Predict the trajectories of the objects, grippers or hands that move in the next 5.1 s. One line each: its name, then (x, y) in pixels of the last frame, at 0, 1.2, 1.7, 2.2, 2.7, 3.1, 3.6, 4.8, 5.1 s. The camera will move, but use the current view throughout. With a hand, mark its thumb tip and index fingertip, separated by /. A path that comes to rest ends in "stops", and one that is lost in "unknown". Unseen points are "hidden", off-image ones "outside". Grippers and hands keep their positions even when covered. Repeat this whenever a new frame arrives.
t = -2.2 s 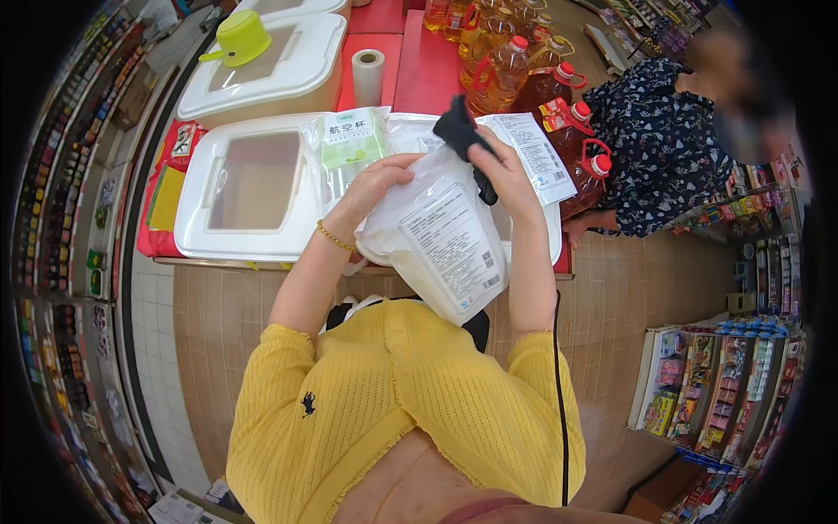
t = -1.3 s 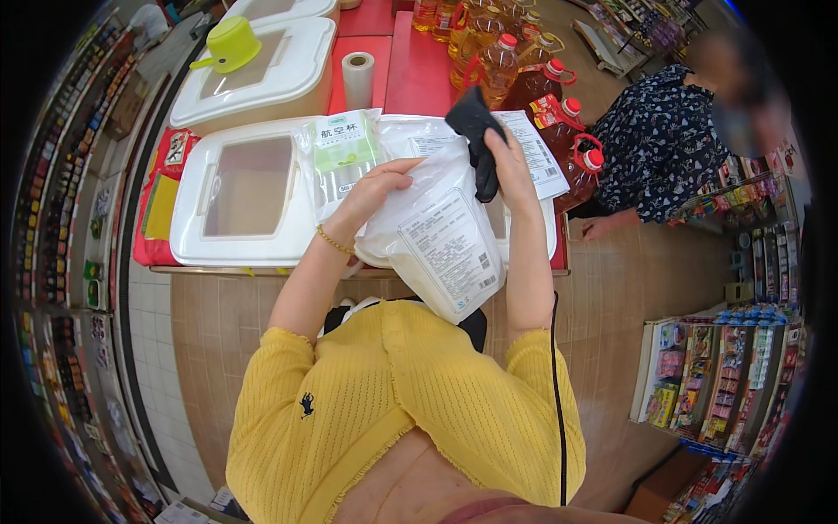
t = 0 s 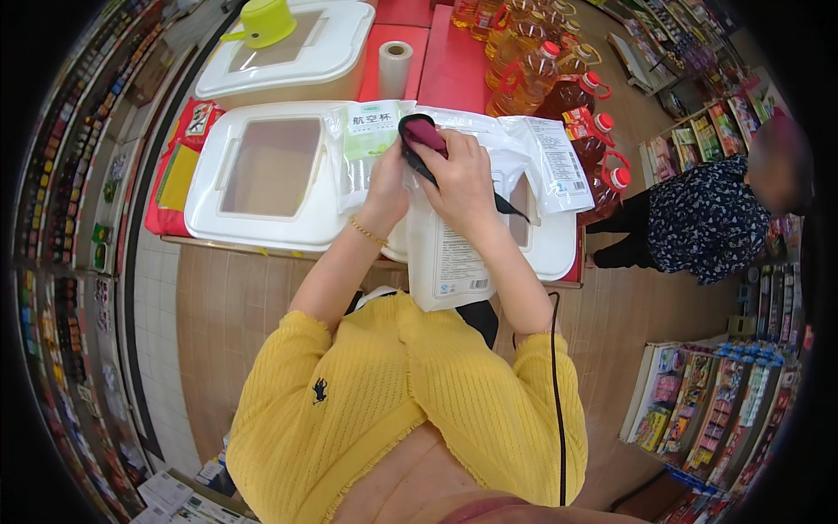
black and magenta cloth: (426, 141) (325, 160) (300, 154) (306, 184) stops
pack of clear plastic cups: (448, 229) (217, 191) (240, 178) (309, 163) (371, 147) (377, 122) (389, 142) stops
pack of clear plastic cups: (554, 164) (554, 164) (554, 164) (554, 164) (554, 164) (554, 164) (554, 164) (538, 169) (529, 178)
left hand: (396, 133)/(420, 126) (150, 235)/(155, 210) (166, 213)/(171, 195) (193, 161)/(225, 126) (332, 169)/(279, 154) (366, 150)/(319, 120) (374, 148)/(330, 119) (471, 250)/(493, 215) (462, 248)/(487, 227)
right hand: (432, 173)/(420, 147) (315, 147)/(324, 123) (297, 213)/(276, 189) (341, 214)/(375, 163) (414, 200)/(421, 179) (393, 226)/(395, 201) (570, 227)/(589, 220) (522, 227)/(575, 243) (522, 236)/(557, 219)

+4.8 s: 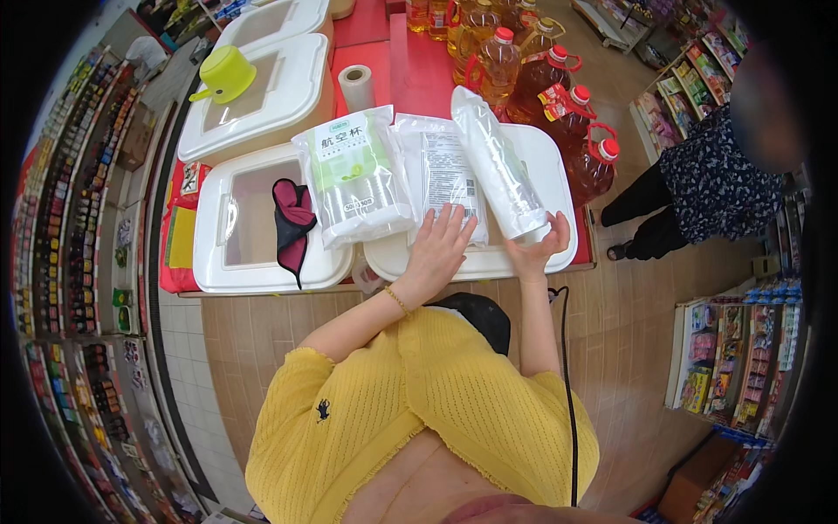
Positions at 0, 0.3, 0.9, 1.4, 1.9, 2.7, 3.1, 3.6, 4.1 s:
pack of clear plastic cups: (441, 174) (441, 174) (441, 174) (444, 178) (495, 167) (497, 230) (502, 235) (502, 233) (524, 222)
pack of clear plastic cups: (500, 165) (492, 176) (527, 178) (545, 179) (545, 179) (545, 179) (545, 179) (545, 179) hidden
left hand: (459, 255)/(472, 218) (450, 256)/(468, 231) (431, 250)/(444, 224) (443, 265)/(455, 244) (470, 260)/(474, 227) (473, 163)/(470, 158) (480, 171)/(479, 167) (470, 164)/(475, 166) (494, 222)/(501, 219)
right hand: (506, 223)/(556, 229) (508, 231)/(536, 209) (537, 231)/(542, 204) (471, 200)/(488, 186) (504, 212)/(537, 187) (518, 262)/(541, 224) (522, 260)/(539, 224) (520, 264)/(540, 228) (532, 245)/(505, 233)

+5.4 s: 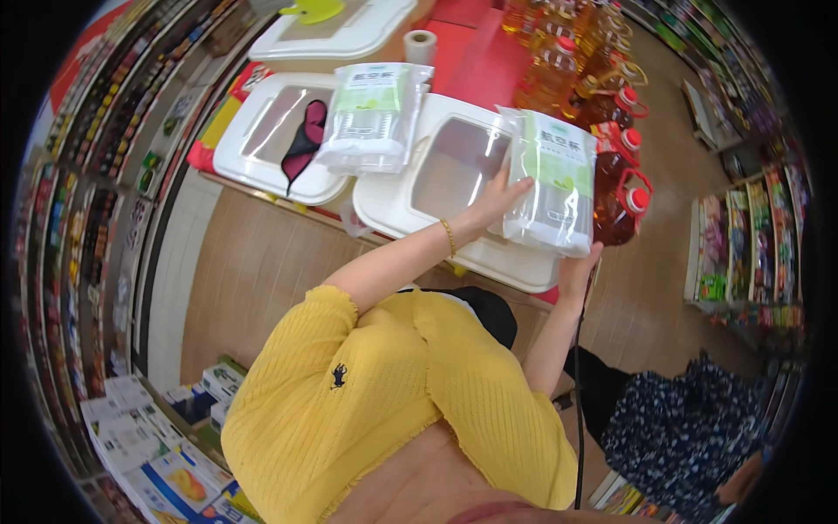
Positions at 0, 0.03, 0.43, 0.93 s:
pack of clear plastic cups: (373, 117) (373, 117) (373, 117) (365, 139)
pack of clear plastic cups: (550, 181) (550, 178) (447, 88) (346, 72)
left hand: (526, 173)/(514, 159) (525, 173)/(513, 157) (397, 93)/(403, 80) (293, 79)/(326, 75)
right hand: (602, 237)/(578, 208) (602, 239)/(578, 207) (546, 182)/(516, 117) (418, 129)/(426, 92)

